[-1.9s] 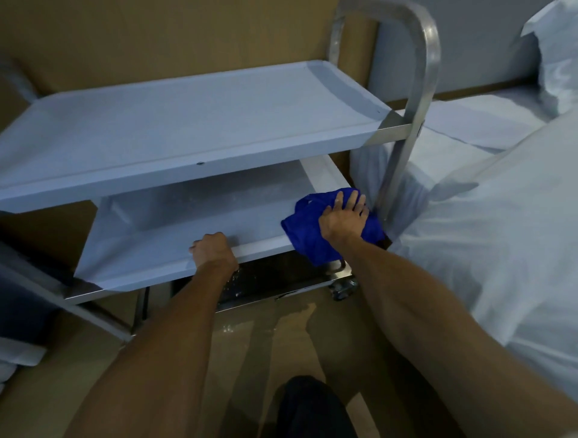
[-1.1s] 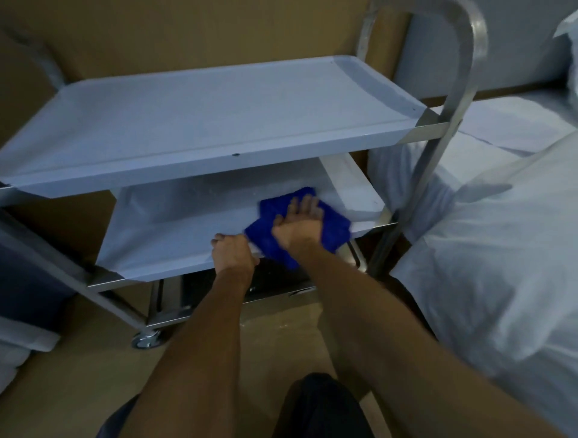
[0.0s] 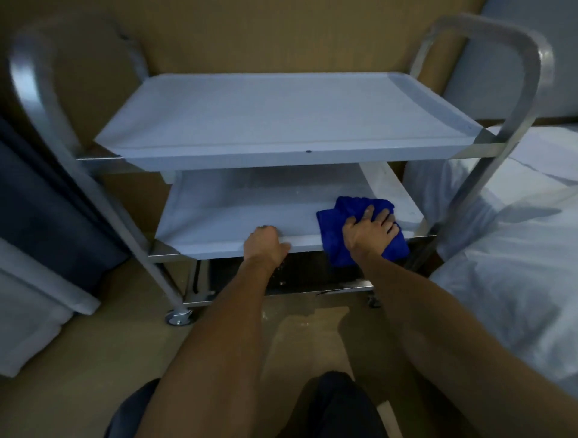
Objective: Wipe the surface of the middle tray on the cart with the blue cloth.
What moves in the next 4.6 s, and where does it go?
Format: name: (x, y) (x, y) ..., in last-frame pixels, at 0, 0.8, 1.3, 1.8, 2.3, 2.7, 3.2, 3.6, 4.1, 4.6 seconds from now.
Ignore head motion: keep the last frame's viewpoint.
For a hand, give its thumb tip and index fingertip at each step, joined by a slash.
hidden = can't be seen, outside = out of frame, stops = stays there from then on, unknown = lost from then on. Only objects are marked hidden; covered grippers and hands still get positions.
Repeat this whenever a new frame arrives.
blue cloth: (358, 229) (226, 234) (197, 239) (286, 241) (298, 236) (384, 231) (322, 240) (275, 260) (271, 286) (252, 343)
left hand: (284, 243)/(277, 239) (122, 237)/(126, 242) (120, 236)/(124, 244) (175, 248)/(162, 247) (250, 257)/(243, 263) (252, 254)/(243, 261) (262, 248)/(255, 259) (279, 257)/(262, 259) (260, 293)/(262, 280) (227, 338)/(241, 325)
right hand: (353, 219)/(373, 209) (194, 227)/(213, 207) (168, 263)/(165, 226) (276, 263)/(274, 222) (305, 258)/(294, 219) (389, 250)/(392, 210) (318, 259)/(333, 220) (277, 286)/(276, 245) (290, 288)/(287, 251) (266, 355)/(266, 335)

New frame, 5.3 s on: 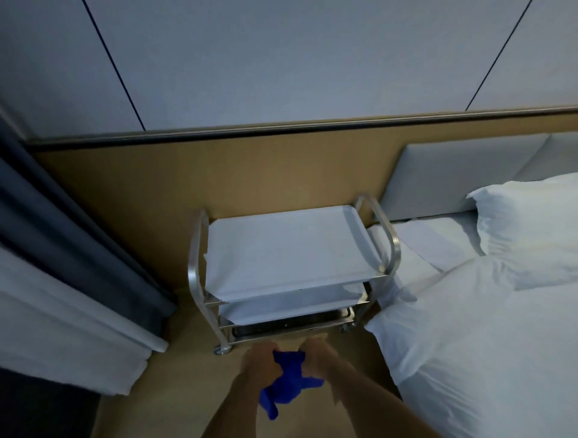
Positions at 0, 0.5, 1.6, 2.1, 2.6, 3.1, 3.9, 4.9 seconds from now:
blue cloth: (288, 381) (282, 333) (278, 253) (281, 262) stops
three-tier metal cart with white trays: (289, 269) (289, 269) (289, 269) (302, 252) (285, 253) (284, 276) (305, 317) (251, 345)
left hand: (275, 369)/(279, 362) (263, 316)/(270, 309) (258, 250)/(255, 243) (217, 235)/(218, 233) (196, 240)/(199, 235) (196, 266)/(193, 267) (223, 387)/(210, 394) outside
right hand: (302, 363)/(301, 364) (298, 320)/(295, 306) (289, 250)/(290, 251) (247, 256)/(249, 254) (178, 269)/(191, 269) (194, 325)/(205, 322) outside/(287, 431) (314, 435)/(323, 409)

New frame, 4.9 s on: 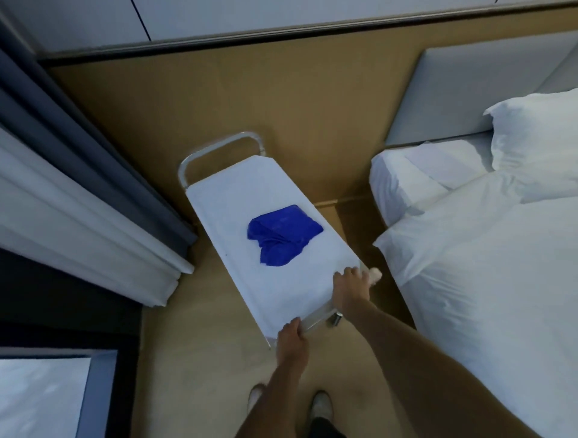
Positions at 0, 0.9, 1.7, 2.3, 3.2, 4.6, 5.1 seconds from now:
blue cloth: (284, 234) (284, 234) (284, 234) (284, 234) (284, 234) (279, 244) (277, 295)
three-tier metal cart with white trays: (273, 244) (264, 223) (272, 197) (269, 193) (274, 195) stops
left hand: (299, 329)/(306, 328) (239, 258)/(216, 253) (266, 226)/(251, 222) (246, 217)/(241, 210) (251, 218)/(244, 209) (249, 220)/(244, 208) (259, 225)/(266, 226)
right hand: (331, 297)/(339, 281) (283, 255)/(295, 236) (297, 225)/(309, 203) (305, 212)/(314, 191) (302, 197)/(305, 189) (271, 195)/(271, 190) (273, 233)/(273, 225)

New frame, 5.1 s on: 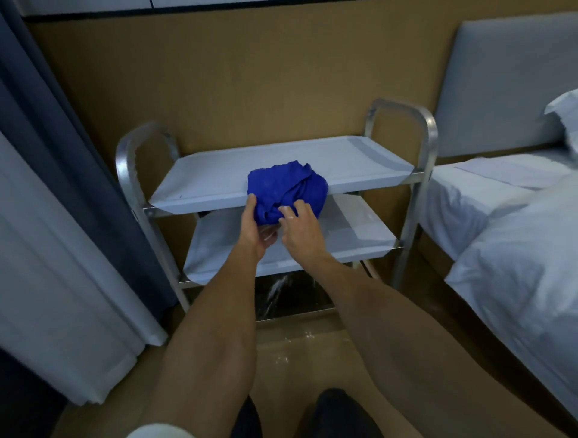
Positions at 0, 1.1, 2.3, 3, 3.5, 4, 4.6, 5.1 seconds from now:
blue cloth: (286, 191) (323, 256) (314, 258) (267, 265) (218, 272) (311, 261) (224, 271) (282, 266)
left hand: (259, 195)/(273, 210) (326, 236)/(324, 234) (240, 255)/(233, 262) (167, 257)/(162, 263) (161, 257)/(153, 263) (171, 259)/(163, 263) stops
right hand: (283, 219)/(284, 207) (333, 242)/(325, 246) (300, 246)/(309, 234) (235, 253)/(252, 242) (185, 282)/(187, 257) (285, 271)/(289, 243) (196, 287)/(194, 260) (264, 281)/(260, 249)

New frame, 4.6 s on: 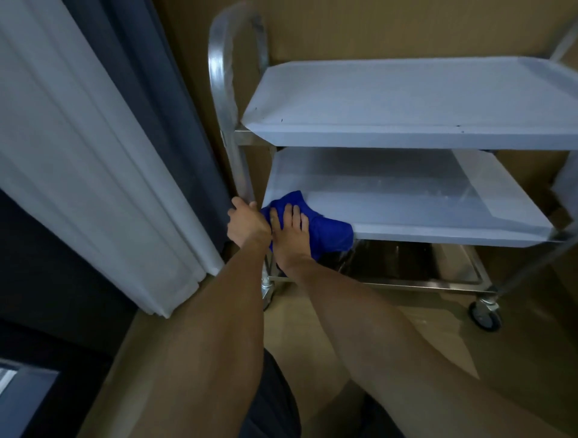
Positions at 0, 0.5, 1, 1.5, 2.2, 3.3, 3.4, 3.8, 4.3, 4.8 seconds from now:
blue cloth: (305, 226) (381, 234) (470, 243) (537, 245) (418, 221) (465, 197) (435, 196) (490, 210) (509, 194) (484, 222)
left hand: (251, 203)/(243, 208) (253, 204)/(241, 206) (358, 240)/(336, 233) (346, 229)/(345, 236) (342, 224)/(337, 236) (394, 199)/(389, 192) (392, 200)/(388, 192) (399, 203)/(394, 197) (399, 205)/(392, 197) (410, 198)/(400, 204)
right hand: (274, 240)/(275, 207) (355, 249)/(359, 209) (446, 257)/(452, 212) (506, 229)/(520, 212) (394, 215)/(394, 198) (424, 177)/(437, 170) (396, 182)/(401, 173) (475, 197)/(487, 185) (482, 174)/(498, 170) (462, 208)/(478, 198)

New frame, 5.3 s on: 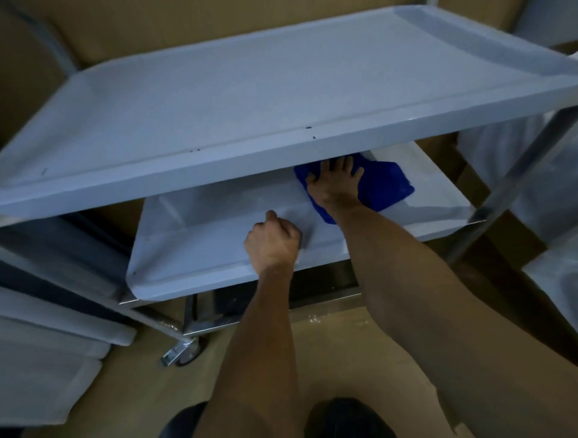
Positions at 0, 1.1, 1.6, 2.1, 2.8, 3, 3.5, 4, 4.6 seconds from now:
blue cloth: (355, 185) (384, 182) (318, 197) (311, 203) (156, 223) (166, 241) (173, 206) (195, 259) (213, 200)
left hand: (279, 219)/(277, 226) (285, 222)/(278, 225) (132, 283)/(140, 296) (42, 257)/(53, 274) (61, 246)/(72, 258) (70, 244)/(76, 258) (72, 245)/(84, 257) (74, 250)/(75, 261) (95, 256)/(88, 258)
right hand: (312, 174)/(329, 158) (348, 168)/(362, 158) (291, 200)/(311, 178) (278, 214)/(300, 189) (129, 258)/(125, 233) (134, 275)/(137, 247) (133, 224)/(144, 203) (175, 273)/(191, 251) (191, 203)/(206, 189)

